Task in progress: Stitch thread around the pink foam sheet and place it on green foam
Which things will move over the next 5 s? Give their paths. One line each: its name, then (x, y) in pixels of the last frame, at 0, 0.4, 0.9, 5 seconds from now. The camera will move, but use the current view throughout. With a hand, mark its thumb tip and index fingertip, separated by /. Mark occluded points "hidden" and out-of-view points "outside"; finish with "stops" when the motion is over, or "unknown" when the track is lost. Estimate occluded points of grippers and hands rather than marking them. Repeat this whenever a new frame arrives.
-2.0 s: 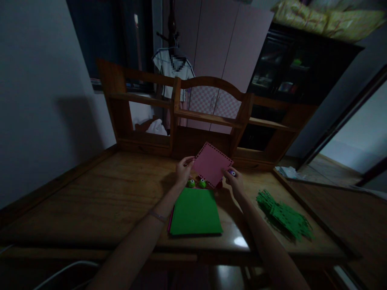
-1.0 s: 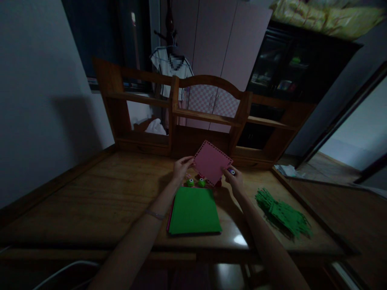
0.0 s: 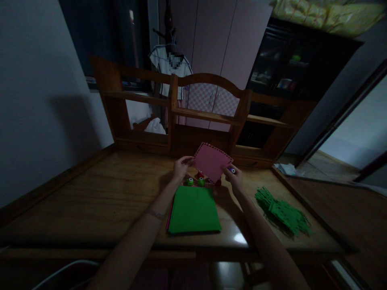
pink sheet with punched edges: (211, 162) (212, 160) (211, 160) (201, 191)
small purple craft punch: (232, 171) (232, 171) (232, 170) (225, 174)
right hand: (225, 168)/(225, 171) (225, 167)/(224, 170) (225, 167)/(224, 170) (217, 170)/(215, 169)

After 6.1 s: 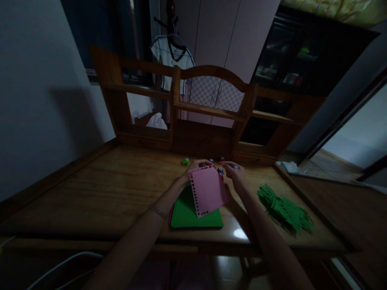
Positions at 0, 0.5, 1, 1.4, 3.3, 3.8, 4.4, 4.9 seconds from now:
pink sheet with punched edges: (209, 190) (209, 190) (208, 190) (209, 191) (202, 155) (211, 155) stops
left hand: (212, 171)/(214, 167) (212, 170)/(214, 167) (212, 170)/(214, 167) (212, 171)/(214, 167) (201, 159)/(201, 160) (198, 157)/(196, 157) stops
right hand: (225, 165)/(223, 164) (223, 166)/(222, 166) (221, 166)/(221, 168) (223, 166)/(224, 168) (226, 167)/(228, 169) (226, 170)/(227, 170) (228, 169)/(227, 168) (232, 162)/(230, 166)

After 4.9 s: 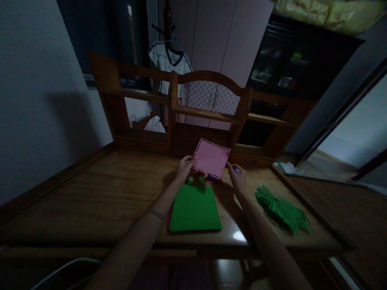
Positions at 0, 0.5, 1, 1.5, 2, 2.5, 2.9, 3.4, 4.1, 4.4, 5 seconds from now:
left hand: (197, 159)/(195, 159) (198, 160)/(197, 160) (197, 158)/(197, 158) (204, 161)/(204, 163) (206, 166)/(205, 166) (202, 161)/(203, 163) (201, 160)/(201, 163) (203, 163)/(202, 164) stops

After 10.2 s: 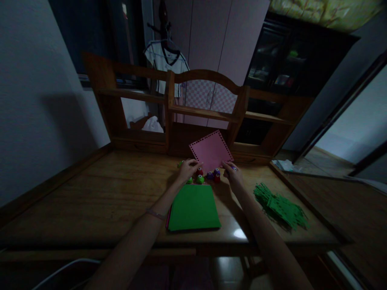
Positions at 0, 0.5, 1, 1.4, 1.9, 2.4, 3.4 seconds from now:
left hand: (202, 163)/(200, 165) (200, 163)/(200, 164) (202, 161)/(201, 167) (202, 161)/(201, 167) (203, 164)/(204, 165) (203, 164)/(203, 166) (194, 157)/(195, 160)

